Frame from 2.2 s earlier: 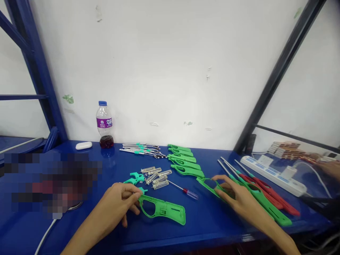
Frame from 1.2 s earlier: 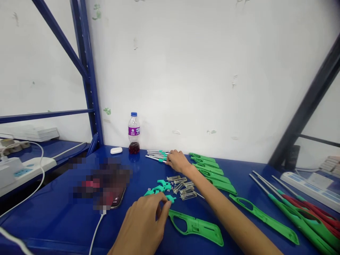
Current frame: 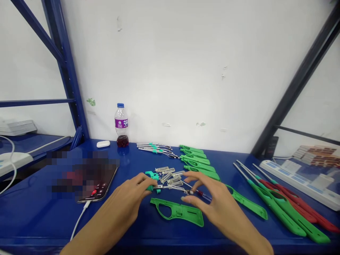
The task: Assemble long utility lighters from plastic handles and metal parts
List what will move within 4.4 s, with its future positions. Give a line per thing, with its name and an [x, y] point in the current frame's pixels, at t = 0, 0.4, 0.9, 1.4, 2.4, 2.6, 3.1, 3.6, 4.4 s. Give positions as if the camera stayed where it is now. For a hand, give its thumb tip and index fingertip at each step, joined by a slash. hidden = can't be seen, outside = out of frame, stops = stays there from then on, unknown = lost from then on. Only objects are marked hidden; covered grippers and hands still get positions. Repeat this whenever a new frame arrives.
metal nozzle tube with teal collar and wires: [151, 188] [146, 197] [148, 193] [145, 201] [153, 203] [153, 204] [154, 202] [150, 202] [150, 205]
left hand: [146, 188]/[157, 187] [140, 197]/[153, 196] [145, 195]/[156, 193] [142, 203]/[153, 203] [152, 199]/[159, 204] [150, 200]/[157, 206] [152, 200]/[158, 206] [154, 201]/[156, 210] [152, 195]/[158, 195]
right hand: [183, 199]/[182, 175] [186, 222]/[182, 206] [180, 206]/[182, 204] [178, 205]/[179, 213] [188, 211]/[179, 210] [188, 211]/[180, 211] [189, 210]/[182, 213] [189, 210]/[183, 214] [190, 185]/[189, 186]

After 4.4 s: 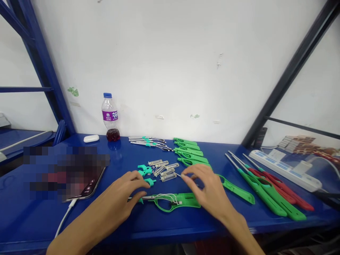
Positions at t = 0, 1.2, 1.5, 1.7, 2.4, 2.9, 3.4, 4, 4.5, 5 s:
metal nozzle tube with teal collar and wires: [141, 200] [139, 199] [139, 199] [139, 199] [139, 199] [119, 193] [124, 192] [121, 194] [125, 193] [127, 194]
teal plastic trigger: [150, 181] [148, 178] [149, 179] [150, 178] [163, 198] [163, 200] [164, 201] [167, 202] [169, 204] [170, 209]
left hand: [144, 189]/[150, 188] [140, 175]/[144, 180] [141, 176]/[145, 181] [144, 177]/[147, 180] [152, 193]/[160, 197] [154, 196]/[158, 199] [150, 198]/[161, 202] [154, 194]/[160, 199] [159, 196]/[164, 204] [159, 200]/[164, 207]
right hand: [183, 177]/[182, 178] [172, 180]/[169, 184] [175, 180]/[173, 182] [176, 185]/[175, 188] [174, 201]/[179, 205] [177, 190]/[178, 198] [178, 186]/[179, 195] stops

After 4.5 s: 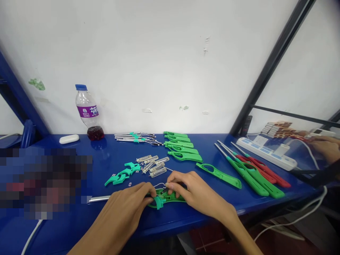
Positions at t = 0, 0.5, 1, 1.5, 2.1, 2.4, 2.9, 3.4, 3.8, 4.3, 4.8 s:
metal nozzle tube with teal collar and wires: [106, 198] [108, 198] [112, 198] [112, 198] [97, 206] [91, 209] [91, 211] [90, 211] [96, 204] [99, 203] [95, 201]
teal plastic trigger: [159, 202] [160, 207] [162, 212] [162, 212] [157, 201] [153, 200] [152, 189] [153, 188] [156, 192] [156, 194] [153, 186]
left hand: [148, 195]/[153, 202] [147, 199]/[154, 205] [151, 202]/[154, 211] [150, 201]/[153, 211] [145, 194]/[154, 199] [141, 192]/[147, 199] [138, 187]/[147, 186] [143, 184]/[149, 186] [144, 185]/[150, 190] [143, 189]/[149, 193] [141, 187]/[144, 187]
right hand: [168, 183]/[169, 192] [168, 181]/[168, 190] [168, 181]/[169, 190] [168, 181]/[170, 190] [167, 183]/[169, 190] [164, 193]/[166, 195] [166, 187]/[166, 191] [160, 188]/[162, 189] [162, 194]/[164, 196] [164, 197]/[162, 197] [163, 186]/[157, 188]

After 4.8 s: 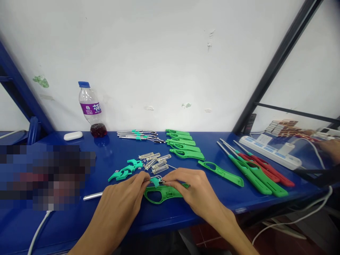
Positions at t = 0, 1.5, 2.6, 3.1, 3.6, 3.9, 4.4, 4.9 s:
metal nozzle tube with teal collar and wires: [99, 195] [130, 182] [129, 183] [129, 185] [128, 185] [128, 186] stops
teal plastic trigger: [155, 182] [161, 193] stops
left hand: [144, 183]/[146, 183] [145, 188]/[152, 194] [153, 196]/[155, 198] stops
right hand: [165, 182]/[160, 184] [168, 196]/[169, 197] [174, 189]/[172, 201] [174, 199]/[168, 202] [171, 193]/[169, 199] [171, 191]/[169, 198] [170, 192]/[169, 196] [168, 196]/[168, 198]

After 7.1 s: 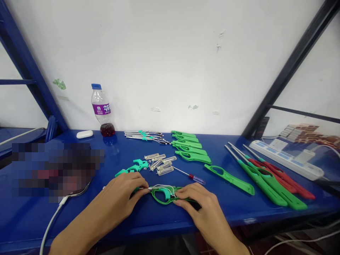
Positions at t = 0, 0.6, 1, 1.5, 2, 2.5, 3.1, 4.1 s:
metal nozzle tube with teal collar and wires: [139, 189] [135, 188] [135, 188] [112, 188] [115, 189] [117, 187] [117, 187] [135, 193]
left hand: [144, 187]/[148, 192] [145, 188]/[145, 192] [144, 188]/[145, 193] [150, 186]/[156, 186] [153, 184]/[159, 190] [153, 184]/[162, 189] [152, 186]/[163, 189] [120, 166]/[129, 166]
right hand: [175, 200]/[173, 200] [175, 200]/[173, 200] [176, 200]/[174, 201] [176, 199]/[173, 200] [175, 183]/[167, 184] [175, 187]/[168, 190] [179, 190]/[167, 190] [168, 172]/[166, 170]

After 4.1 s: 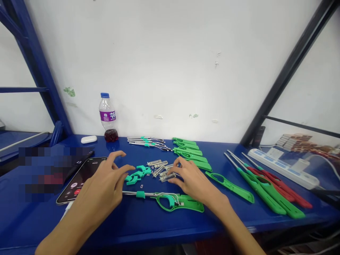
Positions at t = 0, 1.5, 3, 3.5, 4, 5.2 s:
clear plastic fuel tank: [168, 176] [171, 183] hidden [162, 191] [160, 195] [169, 189]
left hand: [126, 171]/[133, 171] [149, 181]/[158, 181] [149, 187]/[147, 193] [144, 187]/[140, 208] [138, 198]/[140, 214] [151, 186]/[157, 196]
right hand: [171, 178]/[169, 176] [170, 187]/[166, 184] unknown

